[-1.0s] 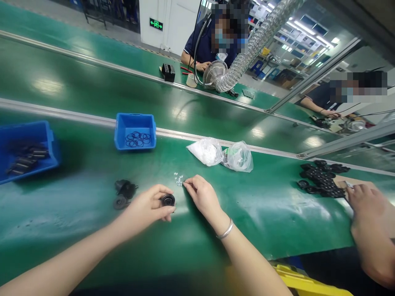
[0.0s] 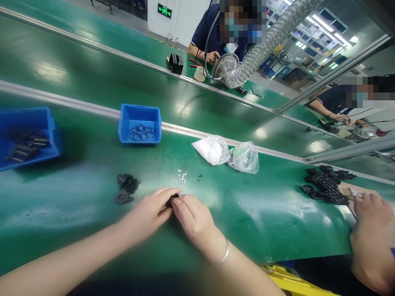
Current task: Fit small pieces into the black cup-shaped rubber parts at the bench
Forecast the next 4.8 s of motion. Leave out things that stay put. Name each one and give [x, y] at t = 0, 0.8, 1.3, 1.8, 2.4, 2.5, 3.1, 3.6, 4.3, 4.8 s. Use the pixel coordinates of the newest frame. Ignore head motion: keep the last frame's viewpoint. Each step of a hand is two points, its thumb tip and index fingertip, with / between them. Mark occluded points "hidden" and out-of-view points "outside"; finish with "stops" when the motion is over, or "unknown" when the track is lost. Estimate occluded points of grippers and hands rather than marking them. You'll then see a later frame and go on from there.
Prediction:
black cup-shaped rubber part: [173, 199] [175, 202] [176, 203] [177, 203] [175, 203] [177, 208] [258, 186] [299, 170] stops
black cup-shaped rubber part: [131, 185] [131, 185] [131, 185] [131, 185] [131, 185] [131, 185] [140, 179] [148, 174] [165, 193] [163, 196]
left hand: [168, 207]/[180, 193] [179, 212]/[184, 197] [177, 211]/[184, 197] [172, 209]/[182, 196] [178, 202]/[186, 198] [176, 205]/[184, 200] [138, 182]/[140, 176] [157, 179]/[152, 171] [168, 181]/[177, 192] [175, 195]/[177, 190]
right hand: [176, 208]/[171, 202] [200, 184]/[199, 186] [180, 204]/[175, 203] [178, 216]/[169, 203] [191, 207]/[186, 190] [181, 217]/[175, 198] [257, 190]/[265, 185] [201, 180]/[198, 181] [189, 176]/[187, 177] [195, 188]/[194, 192]

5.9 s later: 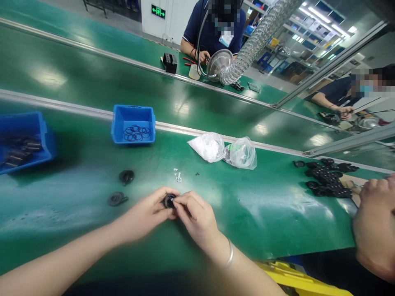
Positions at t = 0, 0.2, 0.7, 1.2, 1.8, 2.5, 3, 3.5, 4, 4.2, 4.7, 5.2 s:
black cup-shaped rubber part: [170, 201] [169, 201] [169, 201] [170, 201] [168, 200] [165, 199] [167, 201] [175, 212] hidden hidden hidden hidden
black cup-shaped rubber part: [127, 177] [127, 177] [127, 177] [127, 177] [127, 177] [127, 177] [127, 177] [127, 177] [139, 177] [143, 177] [161, 189] [167, 197]
left hand: [176, 209]/[181, 195] [172, 212]/[178, 197] [169, 211]/[179, 196] [175, 210]/[178, 200] [175, 210]/[179, 199] [170, 210]/[176, 197] [172, 200]/[177, 199] [173, 210]/[180, 197] [133, 182]/[135, 172] [153, 182]/[151, 172] [162, 184]/[173, 187] [174, 204]/[177, 193]
right hand: [179, 205]/[174, 203] [178, 208]/[171, 203] [174, 211]/[166, 207] [199, 177]/[197, 177] [178, 198]/[176, 198] [173, 214]/[164, 202] [181, 209]/[173, 192] [174, 217]/[173, 201] [231, 186]/[229, 184] [195, 183]/[193, 184] [184, 181]/[183, 183] [183, 192]/[179, 195]

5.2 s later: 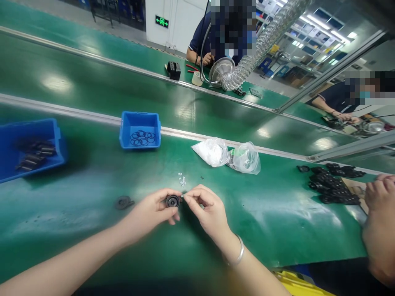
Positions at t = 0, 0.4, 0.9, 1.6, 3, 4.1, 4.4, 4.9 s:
black cup-shaped rubber part: [173, 201] [166, 190] [173, 200] [173, 203] [173, 202] [170, 201] [171, 204] [210, 194]
small white piece: [183, 196] [189, 190] [182, 197] hidden hidden hidden hidden hidden
left hand: [181, 209]/[183, 198] [167, 185]/[176, 190] [180, 209]/[182, 195] [169, 212]/[181, 196] [177, 210]/[182, 196] [173, 210]/[180, 195] [175, 202]/[183, 198] [171, 213]/[171, 189]
right hand: [189, 196]/[185, 200] [193, 192]/[192, 195] [189, 200]/[185, 200] [178, 211]/[175, 210] [180, 203]/[177, 204] [178, 215]/[169, 201] [190, 206]/[183, 190] [205, 202]/[209, 190]

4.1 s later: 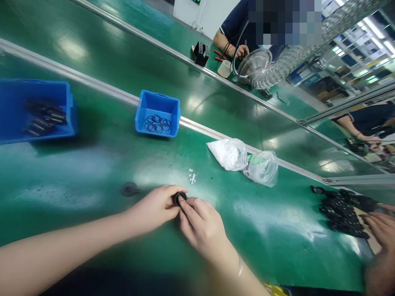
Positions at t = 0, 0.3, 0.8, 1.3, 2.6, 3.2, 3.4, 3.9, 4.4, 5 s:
black cup-shaped rubber part: [180, 198] [182, 202] [222, 199] hidden hidden hidden hidden hidden hidden hidden
black cup-shaped rubber part: [130, 189] [130, 189] [130, 189] hidden [179, 203] [181, 206] [183, 215] [177, 199] [183, 200] [182, 204]
left hand: [182, 208]/[191, 194] [187, 201]/[194, 198] [180, 212]/[182, 185] unknown
right hand: [185, 215]/[179, 198] [201, 209]/[197, 191] [216, 207]/[222, 194] [245, 196]/[242, 193] [202, 186]/[199, 185] [202, 187]/[199, 188] [202, 188]/[200, 190] [203, 191]/[200, 193] [185, 208]/[180, 205] [218, 183]/[216, 179]

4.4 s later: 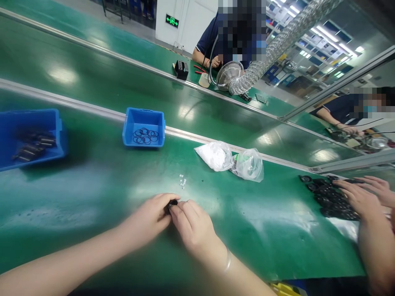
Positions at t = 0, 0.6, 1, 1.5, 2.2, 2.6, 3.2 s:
black cup-shaped rubber part: [172, 205] [172, 208] [174, 210] [171, 208] [168, 207] [167, 206] [163, 201]
left hand: [169, 215]/[180, 201] [178, 217]/[181, 204] [179, 219]/[182, 207] [180, 220]/[183, 208] [176, 219]/[182, 209] [173, 218]/[182, 204] [170, 213]/[178, 200]
right hand: [176, 213]/[171, 210] [206, 184]/[204, 181] [206, 183]/[204, 184] [178, 209]/[176, 210] [176, 207]/[173, 209] [177, 216]/[169, 207] [177, 219]/[168, 202]

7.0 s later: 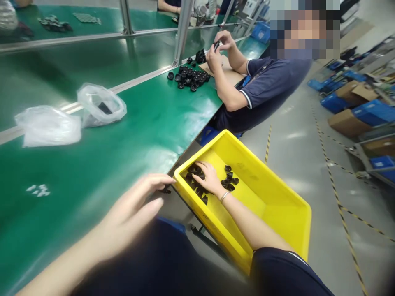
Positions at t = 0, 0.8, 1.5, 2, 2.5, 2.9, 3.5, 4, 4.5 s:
handful of black rubber parts: [197, 181] [197, 181] [197, 181] [230, 203] [227, 203] [223, 198] [264, 202] [238, 246] hidden
left hand: [169, 193]/[177, 180] [195, 194]/[207, 165] [189, 200]/[200, 175] [196, 193]/[195, 176] [194, 205]/[201, 177] [198, 205]/[201, 174] [224, 195]/[216, 173] [241, 194]/[233, 163] [35, 254]/outside
right hand: [197, 173]/[199, 162] [224, 173]/[224, 168] [224, 187]/[225, 176] [215, 186]/[212, 185] [206, 182]/[195, 189] [204, 181]/[193, 183] unknown

